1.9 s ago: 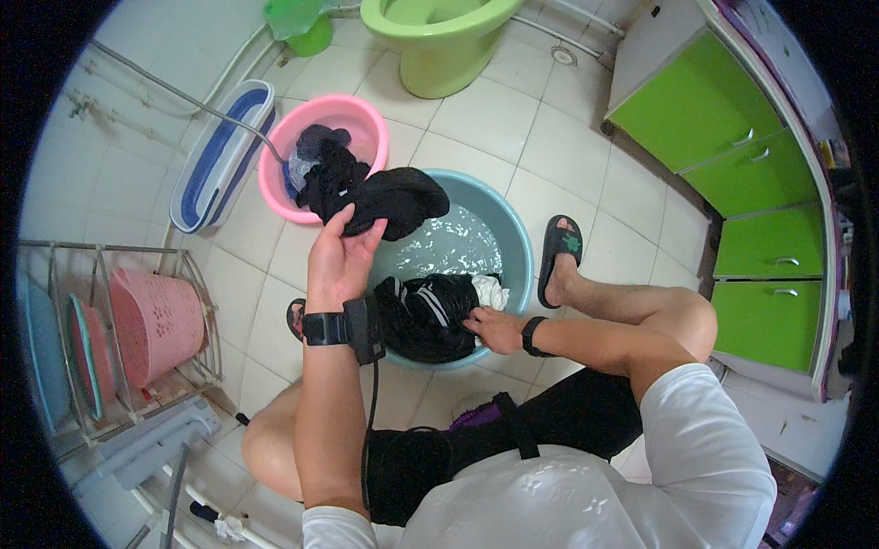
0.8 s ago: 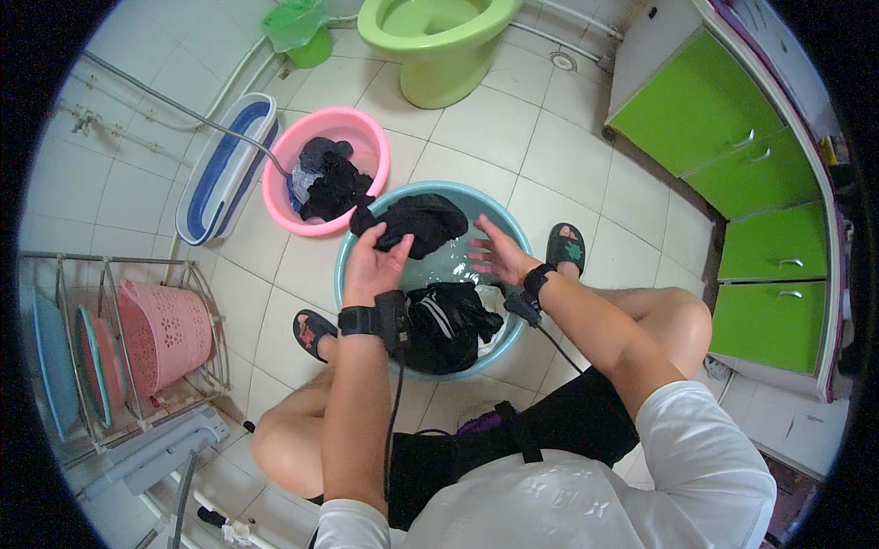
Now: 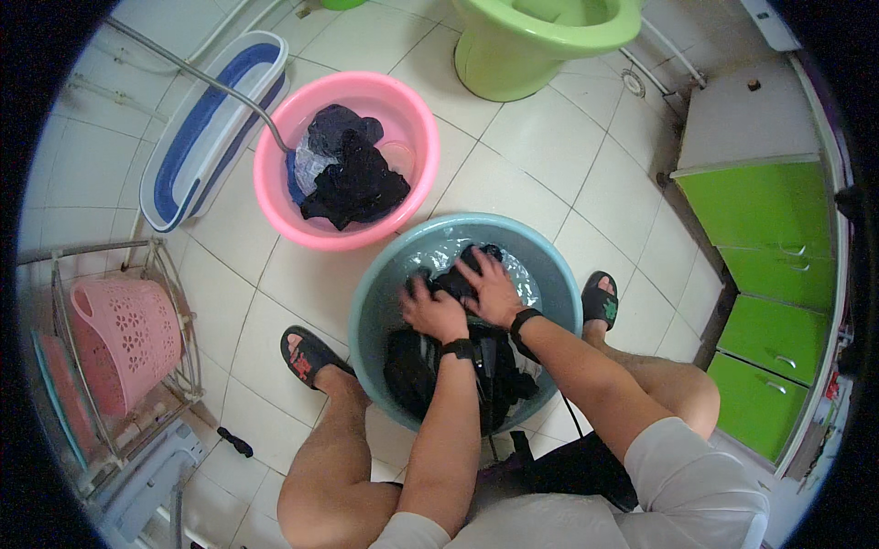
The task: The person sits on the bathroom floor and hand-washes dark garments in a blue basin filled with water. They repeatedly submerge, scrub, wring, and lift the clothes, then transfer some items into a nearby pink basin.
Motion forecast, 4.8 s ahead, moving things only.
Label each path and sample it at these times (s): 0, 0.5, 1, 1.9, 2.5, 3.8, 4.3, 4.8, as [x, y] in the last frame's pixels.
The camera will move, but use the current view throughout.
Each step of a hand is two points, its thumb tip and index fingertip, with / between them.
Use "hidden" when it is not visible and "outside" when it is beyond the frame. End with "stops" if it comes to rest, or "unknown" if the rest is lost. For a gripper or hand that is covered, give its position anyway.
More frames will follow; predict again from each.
small black garment: [455, 279] [457, 281] [451, 286] [465, 292] [451, 295] [441, 285] [437, 290] [453, 280]
left hand: [437, 292]/[415, 274] [448, 289]/[420, 285] [426, 281]/[450, 274] [443, 282]/[458, 279] [435, 286]/[451, 278] [418, 280]/[442, 272] [411, 284]/[441, 273] [440, 284]/[451, 282]
right hand: [467, 295]/[462, 256] [472, 287]/[471, 251] [446, 297]/[449, 289] [450, 273]/[457, 269] [443, 279]/[458, 289] [444, 288]/[452, 284] [447, 297]/[445, 278] [481, 273]/[486, 245]

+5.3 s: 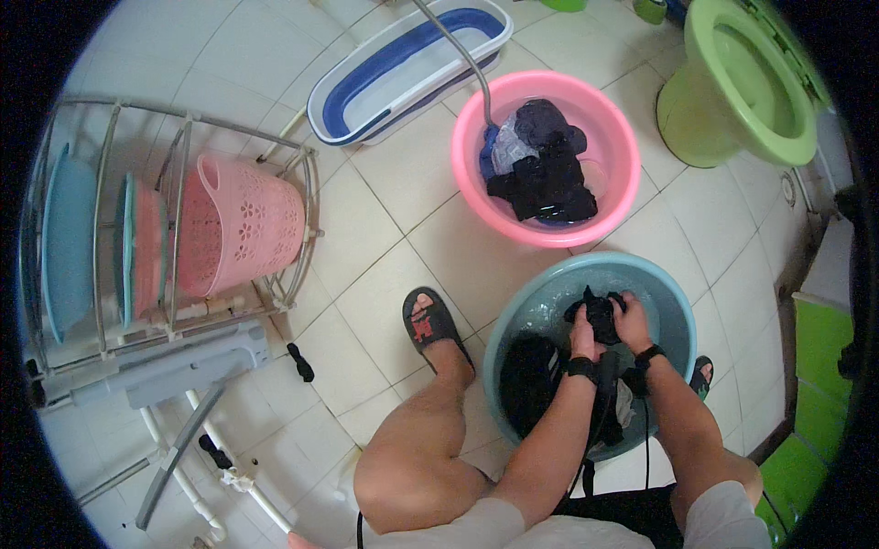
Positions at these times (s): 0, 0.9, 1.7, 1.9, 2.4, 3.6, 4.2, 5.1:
small black garment: [599, 314] [584, 312] [580, 315] [592, 321] [578, 312] [581, 318] [581, 320] [590, 319]
left hand: [579, 304]/[586, 309] [569, 299]/[584, 303] [559, 296]/[582, 297] [582, 312]/[589, 318] [564, 301]/[584, 308] [557, 309]/[584, 307] [557, 304]/[583, 303] [580, 302]/[593, 307]
right hand: [612, 301]/[616, 297] [595, 318]/[603, 295] [583, 327]/[581, 318] [600, 304]/[607, 310] [581, 324]/[587, 322] [583, 334]/[587, 317] [587, 333]/[583, 315] [598, 310]/[602, 309]

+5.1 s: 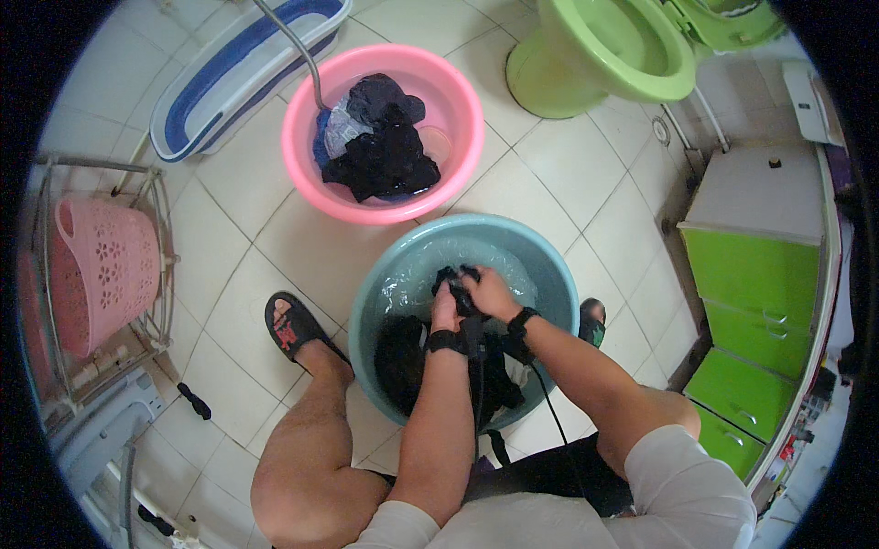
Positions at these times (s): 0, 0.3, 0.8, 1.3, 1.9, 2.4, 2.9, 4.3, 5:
left hand: [442, 272]/[458, 275] [439, 275]/[458, 276] [448, 274]/[461, 279] [435, 278]/[455, 278] [436, 275]/[457, 273] [420, 279]/[445, 272] [439, 275]/[458, 277] [427, 274]/[451, 271] [424, 275]/[449, 272]
right hand: [462, 277]/[468, 275] [468, 287]/[482, 251] [473, 270]/[480, 252] [456, 285]/[464, 281] [457, 277]/[468, 285] [452, 298]/[451, 289] [466, 288]/[471, 263] [452, 298]/[451, 278] [454, 296]/[452, 283]

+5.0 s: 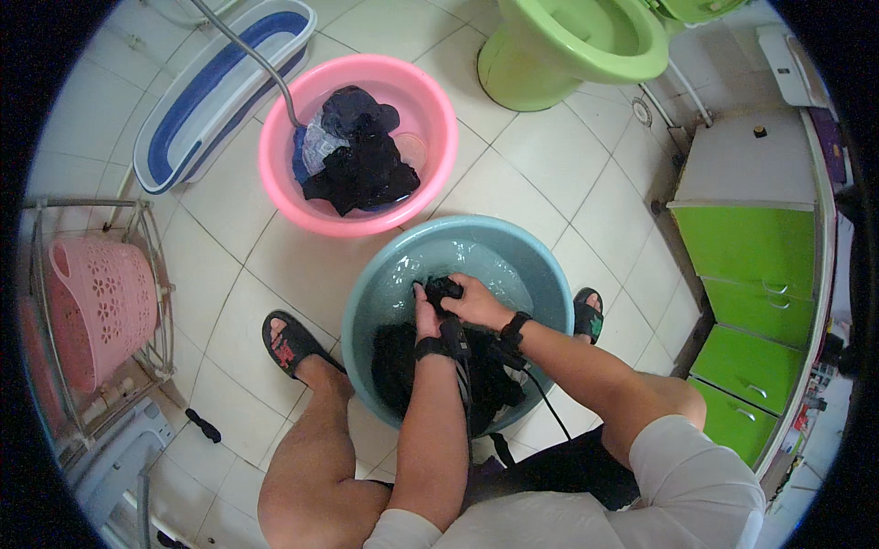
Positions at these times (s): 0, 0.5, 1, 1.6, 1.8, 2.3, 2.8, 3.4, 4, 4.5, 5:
small black garment: [441, 292] [446, 287] [451, 285] [458, 289] [453, 283] [457, 288] [456, 293] [449, 280] [464, 295] [479, 357] [545, 422]
left hand: [415, 281]/[440, 275] [421, 279]/[445, 274] [429, 291]/[441, 286] [430, 283]/[445, 286] [418, 284]/[438, 282] [434, 284]/[443, 285] [431, 285]/[443, 285] [432, 283]/[444, 283] [427, 283]/[424, 284] [524, 364]/[518, 348] [572, 455]/[572, 438]
right hand: [446, 300]/[443, 286] [461, 291]/[460, 269] [460, 274]/[464, 251] [463, 277]/[467, 259] [455, 293]/[455, 268] [467, 276]/[471, 254] [453, 283]/[462, 279] [445, 283]/[453, 279] [513, 306]/[515, 296] [499, 344]/[498, 294] [546, 388]/[540, 358]

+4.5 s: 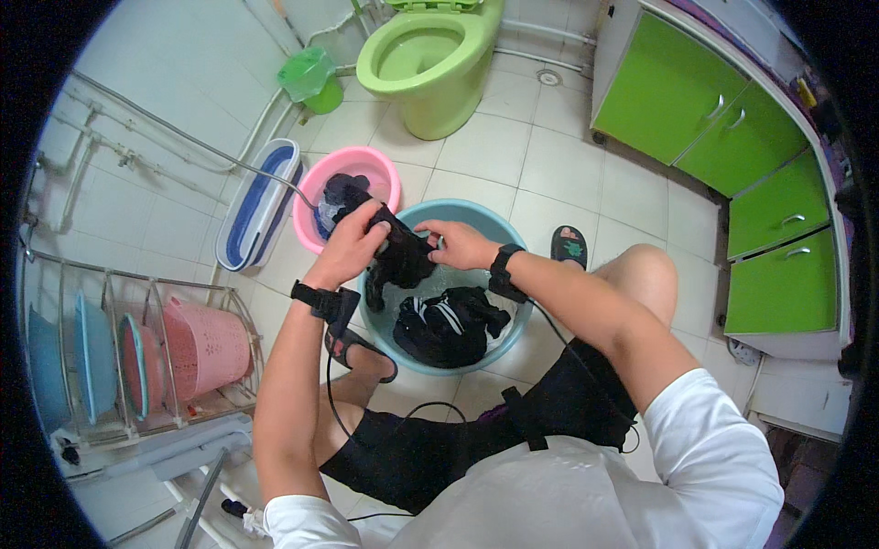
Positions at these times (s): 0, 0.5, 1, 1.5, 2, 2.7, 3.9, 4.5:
small black garment: [397, 255] [414, 256] [401, 256] [408, 270] [405, 284] [396, 287] [390, 266] [406, 213]
left hand: [387, 228]/[385, 224] [379, 233]/[376, 225] [340, 249]/[336, 237] [369, 293]/[344, 292] [338, 301]/[339, 274] [330, 280]/[344, 277] [357, 264]/[369, 234] [419, 259]/[436, 264]
right hand: [434, 260]/[416, 229] [431, 250]/[420, 235] [453, 251]/[450, 229] [475, 270]/[481, 263] [475, 281]/[470, 259] [470, 309]/[480, 294] [422, 239]/[419, 246] [426, 161]/[391, 179]

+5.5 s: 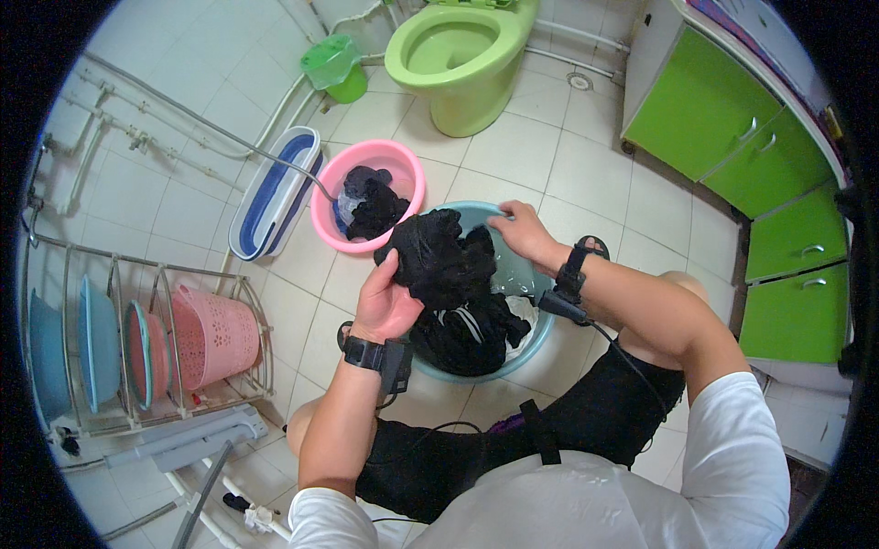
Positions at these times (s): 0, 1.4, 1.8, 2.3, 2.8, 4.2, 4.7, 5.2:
small black garment: [439, 257] [449, 244] [455, 234] [444, 238] [447, 240] [475, 231] [443, 244] [429, 272]
left hand: [388, 250]/[421, 228] [341, 247]/[358, 244] [353, 267]/[360, 253] [348, 258]/[351, 245] [357, 260]/[365, 240] [459, 247]/[459, 236] [401, 208]/[429, 209] [395, 218]/[416, 225]
right hand: [488, 211]/[489, 216] [531, 163]/[532, 169] [532, 165]/[549, 169] [522, 169]/[529, 170] [527, 164]/[522, 163] [479, 168]/[464, 183] [488, 191]/[506, 220] [470, 263]/[472, 252]

